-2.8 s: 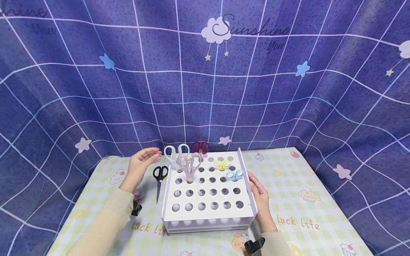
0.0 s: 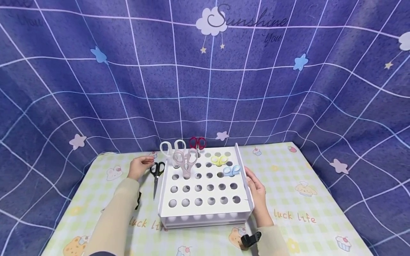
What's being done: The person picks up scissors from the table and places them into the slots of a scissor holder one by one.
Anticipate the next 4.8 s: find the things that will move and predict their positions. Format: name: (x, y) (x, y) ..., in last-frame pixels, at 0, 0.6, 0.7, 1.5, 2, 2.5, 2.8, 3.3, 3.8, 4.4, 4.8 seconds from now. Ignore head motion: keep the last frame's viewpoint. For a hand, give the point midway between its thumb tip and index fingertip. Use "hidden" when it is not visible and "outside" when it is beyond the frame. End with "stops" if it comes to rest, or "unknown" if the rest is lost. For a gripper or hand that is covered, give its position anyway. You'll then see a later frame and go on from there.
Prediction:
black-handled scissors: (156, 176) (157, 177) (156, 177) (156, 177) (153, 173) (154, 170) (157, 168) (155, 157) (153, 150) (145, 130) (144, 120)
left hand: (149, 161) (150, 163) (150, 163) (148, 165) (143, 160) (145, 156) (147, 154) (144, 144) (139, 137) (130, 119) (126, 109)

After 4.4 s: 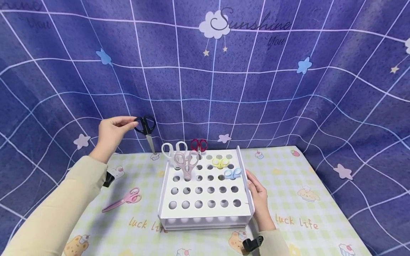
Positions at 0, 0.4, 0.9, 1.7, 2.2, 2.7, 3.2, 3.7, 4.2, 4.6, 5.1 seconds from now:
black-handled scissors: (147, 132) (146, 122) (148, 110) (165, 103) (179, 110) (191, 124) (201, 135) (207, 148) (209, 155) (211, 164) (211, 171)
left hand: (132, 120) (129, 110) (128, 98) (145, 90) (160, 98) (173, 109) (186, 122) (194, 136) (196, 144) (198, 152) (199, 160)

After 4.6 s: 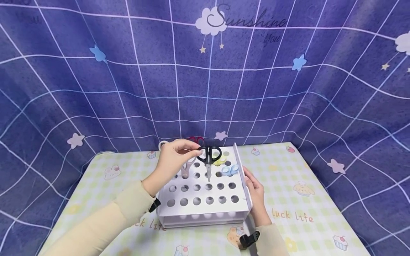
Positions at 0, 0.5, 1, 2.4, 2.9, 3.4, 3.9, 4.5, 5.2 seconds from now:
black-handled scissors: (209, 161) (209, 168) (210, 171) (210, 179) (209, 182) stops
left hand: (196, 150) (197, 157) (201, 162) (200, 173) (199, 176) (199, 177) (198, 176) (197, 176) (185, 179)

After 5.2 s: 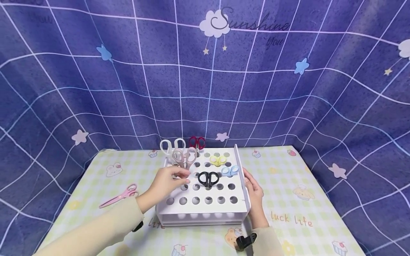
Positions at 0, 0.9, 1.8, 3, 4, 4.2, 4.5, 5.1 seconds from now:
bright pink scissors: (121, 196) (121, 196) (121, 196) (121, 196) (125, 196) (125, 196) (126, 191) (127, 186)
left hand: (186, 178) (151, 172) (126, 180) (131, 184) (129, 188) (128, 188) (127, 182) (130, 175)

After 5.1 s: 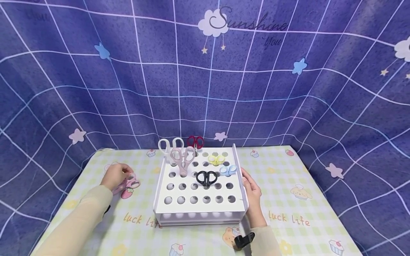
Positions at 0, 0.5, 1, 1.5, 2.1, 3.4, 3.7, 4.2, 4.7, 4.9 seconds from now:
bright pink scissors: (125, 185) (131, 172) (131, 175) (136, 168) (134, 164) (145, 157) (150, 159) (156, 162) (161, 170) (161, 175)
left hand: (128, 174) (127, 162) (122, 166) (123, 162) (120, 159) (125, 155) (131, 156) (138, 160) (144, 167) (145, 171)

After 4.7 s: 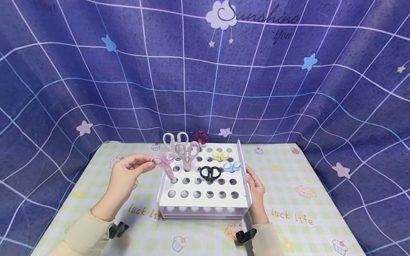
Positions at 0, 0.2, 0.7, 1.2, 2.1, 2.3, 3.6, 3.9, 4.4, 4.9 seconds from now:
bright pink scissors: (165, 165) (166, 170) (168, 176) (171, 182) (172, 187) (173, 188) stops
left hand: (149, 161) (150, 165) (152, 171) (155, 176) (158, 184) (159, 185) (162, 186) stops

